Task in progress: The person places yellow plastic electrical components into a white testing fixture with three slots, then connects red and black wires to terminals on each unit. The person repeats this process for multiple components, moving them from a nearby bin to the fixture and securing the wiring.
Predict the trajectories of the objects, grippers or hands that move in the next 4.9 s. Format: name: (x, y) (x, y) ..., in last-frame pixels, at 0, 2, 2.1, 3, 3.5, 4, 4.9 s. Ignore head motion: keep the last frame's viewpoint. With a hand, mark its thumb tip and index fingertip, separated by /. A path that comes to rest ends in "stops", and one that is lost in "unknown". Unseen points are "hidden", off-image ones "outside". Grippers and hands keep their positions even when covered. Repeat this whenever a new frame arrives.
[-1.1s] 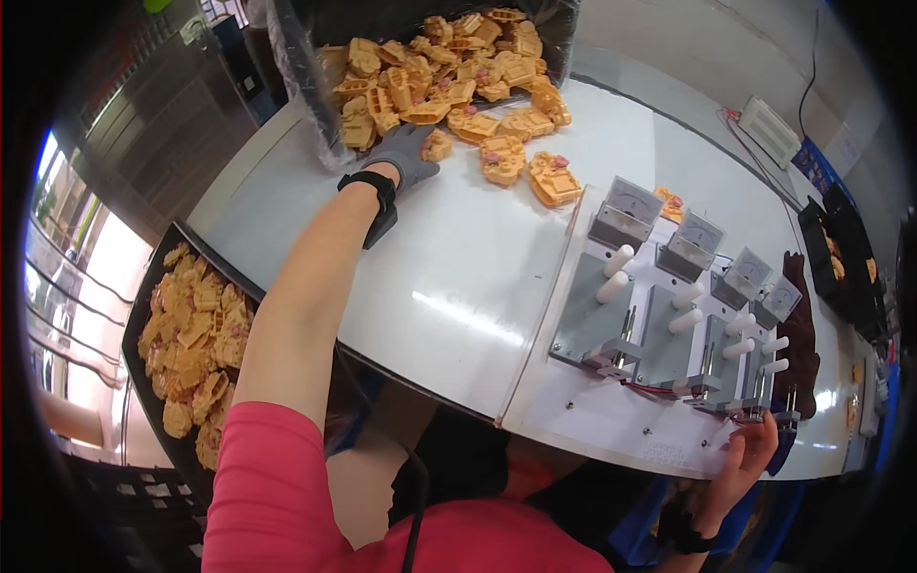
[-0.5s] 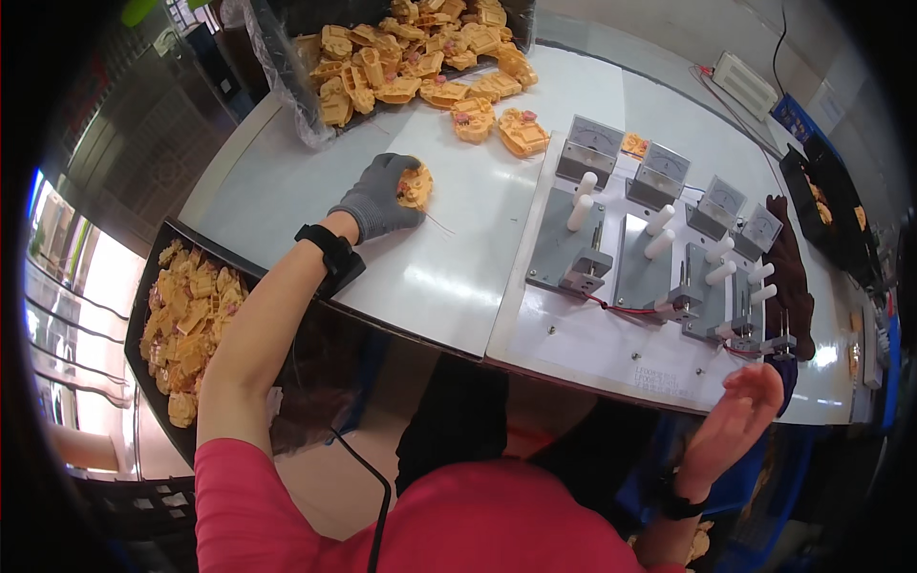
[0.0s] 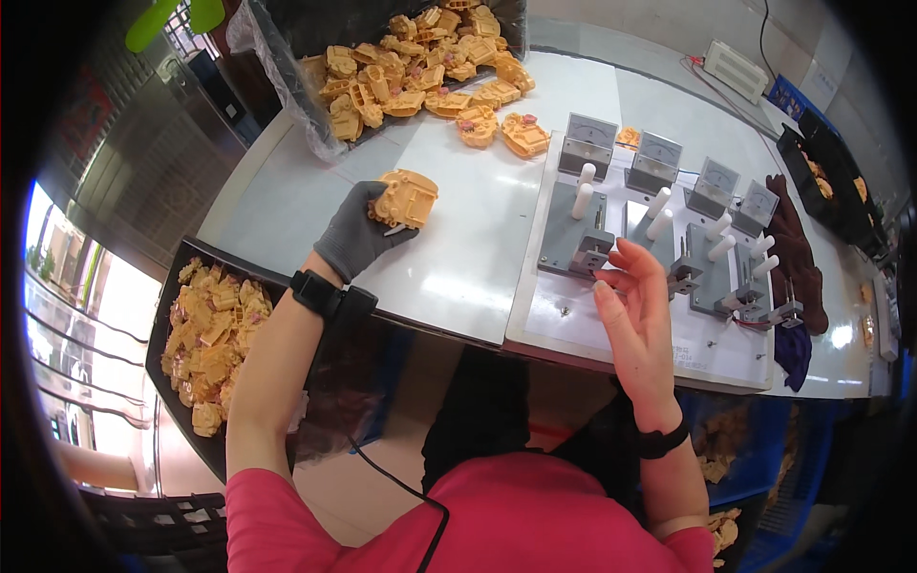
yellow plastic gearbox with red wire: (404, 199) (574, 173) (579, 178) (583, 197) stops
yellow plastic gearbox with red wire: (477, 126) (477, 126) (477, 126) (488, 131) (463, 171) (419, 212) (423, 278)
left hand: (387, 188)/(406, 179) (548, 195)/(593, 171) (552, 200)/(602, 175) (483, 155)/(485, 114) (452, 194)/(453, 152) (415, 242)/(417, 201) (427, 317)/(406, 280)
right hand: (596, 292)/(618, 243) (569, 319)/(580, 275) (569, 319)/(580, 275) (552, 314)/(557, 297) (555, 313)/(565, 304) (558, 305)/(566, 302) (610, 142)/(615, 136)

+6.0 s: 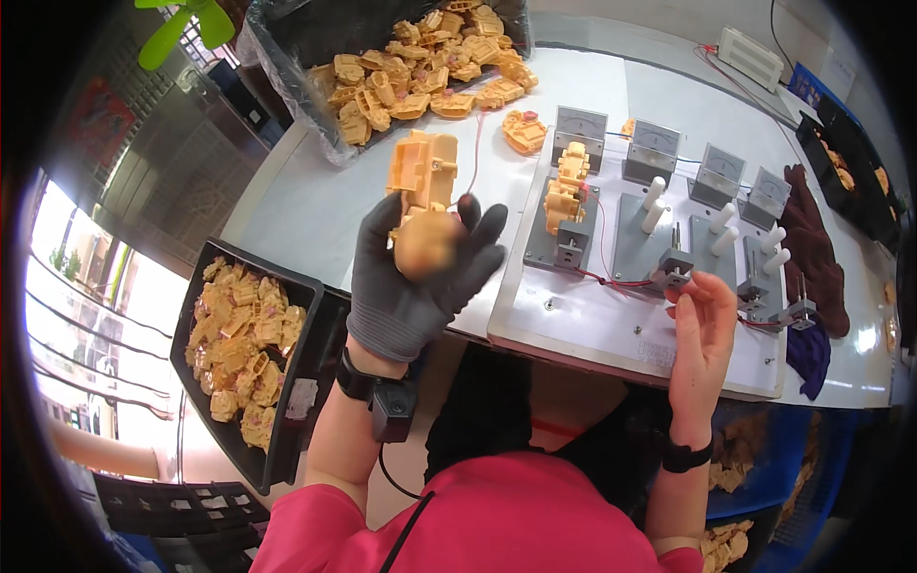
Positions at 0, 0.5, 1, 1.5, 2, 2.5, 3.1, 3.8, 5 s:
yellow plastic gearbox with red wire: (424, 198) (489, 189) (531, 187) (563, 171) (655, 187) (657, 210) stops
yellow plastic gearbox with red wire: (524, 132) (524, 132) (524, 132) (524, 132) (524, 132) (524, 132) (524, 132) (490, 179) (541, 298)
left hand: (386, 196)/(456, 183) (400, 152)/(507, 156) (505, 205)/(523, 156) (544, 204)/(580, 145) (660, 205)/(660, 160) (625, 207)/(658, 150) (463, 145)/(456, 114) (484, 204)/(477, 157) (532, 330)/(567, 288)
right hand: (679, 304)/(693, 270) (655, 309)/(673, 267) (650, 314)/(659, 279) (645, 317)/(655, 290) (647, 318)/(655, 289) (663, 307)/(681, 284) (633, 337)/(639, 330) (638, 334)/(641, 329) (749, 316)/(769, 280)

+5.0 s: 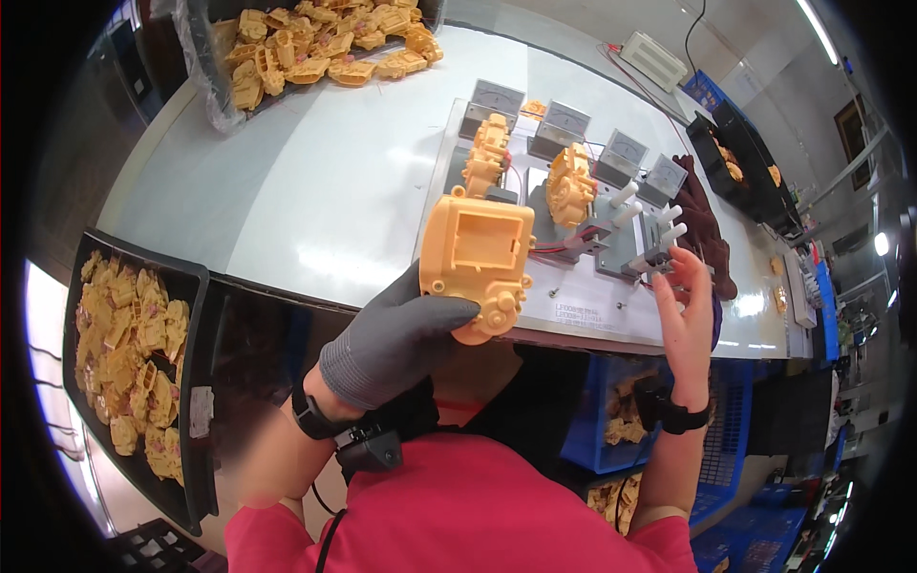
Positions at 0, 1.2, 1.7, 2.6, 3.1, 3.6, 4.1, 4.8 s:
yellow plastic gearbox with red wire: (477, 265) (582, 197) (619, 158) (633, 211) stops
left hand: (468, 298)/(487, 257) (535, 181)/(550, 157) (615, 154)/(612, 131) (641, 211)/(654, 162) (351, 253)/(350, 222) (371, 258)/(374, 237) (370, 256)/(373, 236) (381, 251)/(382, 236)
right hand: (653, 280)/(669, 249) (638, 288)/(650, 263) (636, 292)/(643, 276) (653, 279)/(658, 269) (616, 311)/(619, 306) (617, 310)/(619, 307) (618, 309)/(621, 304) (631, 238)/(628, 226)

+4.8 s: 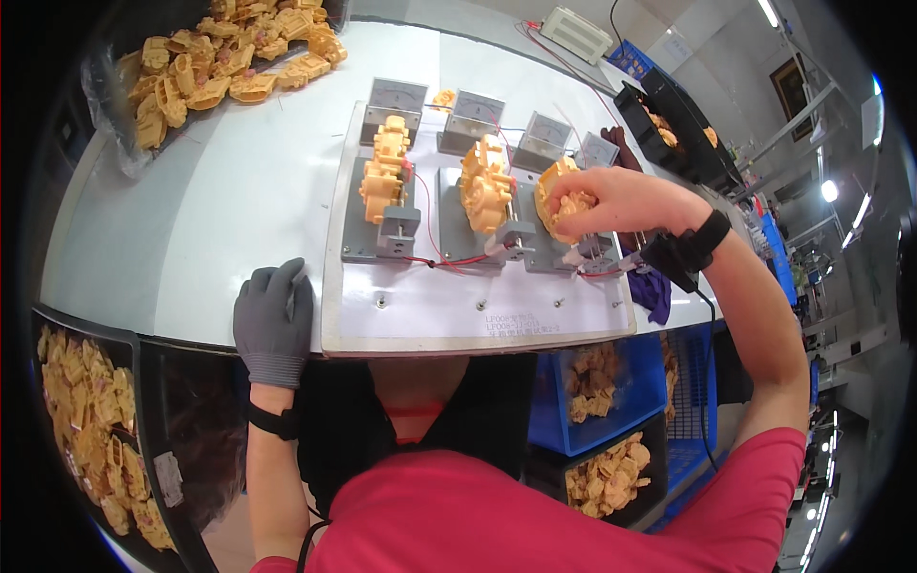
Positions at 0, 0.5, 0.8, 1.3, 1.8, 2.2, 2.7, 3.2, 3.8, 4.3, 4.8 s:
left hand: (297, 283)/(296, 265) (294, 285)/(293, 267) (291, 286)/(289, 267) (292, 281)/(290, 263) (291, 284)/(289, 265) (291, 284)/(290, 266) (292, 283)/(290, 264) (291, 284)/(290, 267) (295, 283)/(294, 265) (291, 285)/(290, 266) (269, 290)/(255, 258)
right hand: (563, 230)/(559, 215) (600, 219)/(592, 192) (575, 205)/(568, 189) (607, 213)/(603, 200) (601, 306)/(602, 296) (599, 215)/(595, 196) (557, 228)/(556, 208) (555, 231)/(560, 211) (609, 197)/(608, 180) (566, 325)/(567, 321) (542, 301)/(552, 298)

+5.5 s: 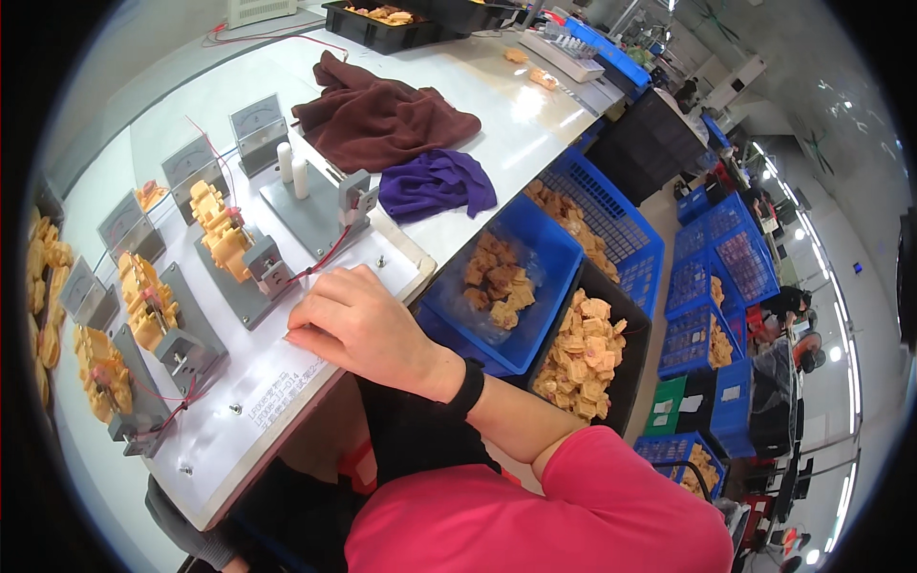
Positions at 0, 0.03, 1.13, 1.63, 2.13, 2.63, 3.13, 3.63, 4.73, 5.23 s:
left hand: (178, 485)/(150, 470) (178, 485)/(150, 470) (174, 488)/(165, 480) (171, 483)/(166, 479) (170, 480)/(166, 477) (169, 478)/(165, 475) (209, 475)/(188, 463) (207, 470)/(190, 459) (207, 477)/(194, 470) (203, 481)/(191, 473)
right hand: (297, 340)/(302, 328) (298, 340)/(303, 327) (328, 324)/(315, 310) (329, 325)/(321, 317) (276, 401)/(251, 385) (270, 397)/(256, 389) (275, 369)/(269, 363) (273, 391)/(273, 388) (260, 414)/(258, 406) (252, 408)/(250, 404)

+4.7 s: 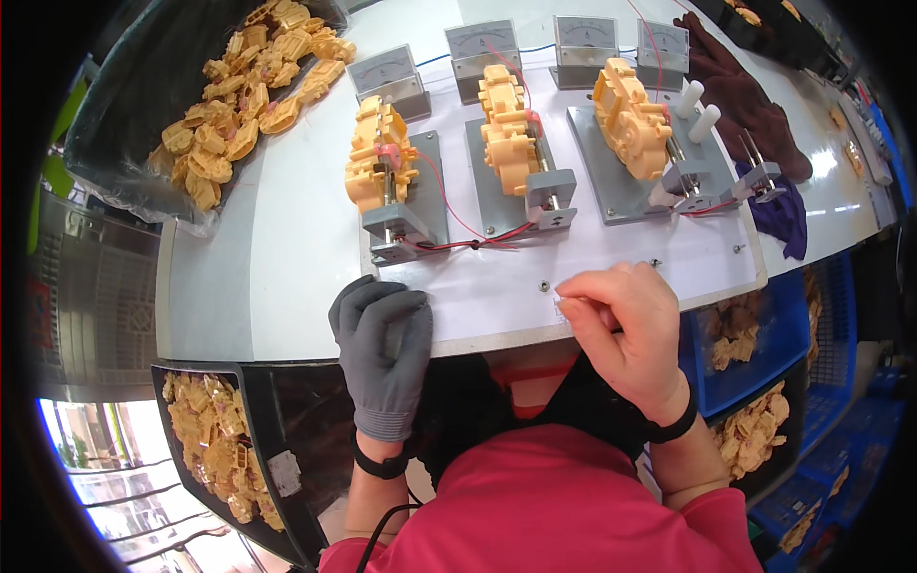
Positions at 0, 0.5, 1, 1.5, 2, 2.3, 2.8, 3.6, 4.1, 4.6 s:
left hand: (423, 316)/(415, 302) (415, 316)/(409, 302) (413, 309)/(406, 298) (419, 310)/(410, 296) (413, 315)/(410, 301) (416, 315)/(411, 300) (419, 309)/(409, 294) (423, 316)/(415, 304) (364, 262)/(353, 227) (387, 99)/(354, 64)
right hand: (562, 304)/(572, 297) (553, 293)/(560, 288) (560, 300)/(564, 286) (662, 262)/(663, 252) (665, 269)/(666, 255) (666, 270)/(669, 253) (623, 317)/(629, 300) (506, 338)/(495, 323) (432, 325)/(431, 237) (437, 287)/(422, 229)

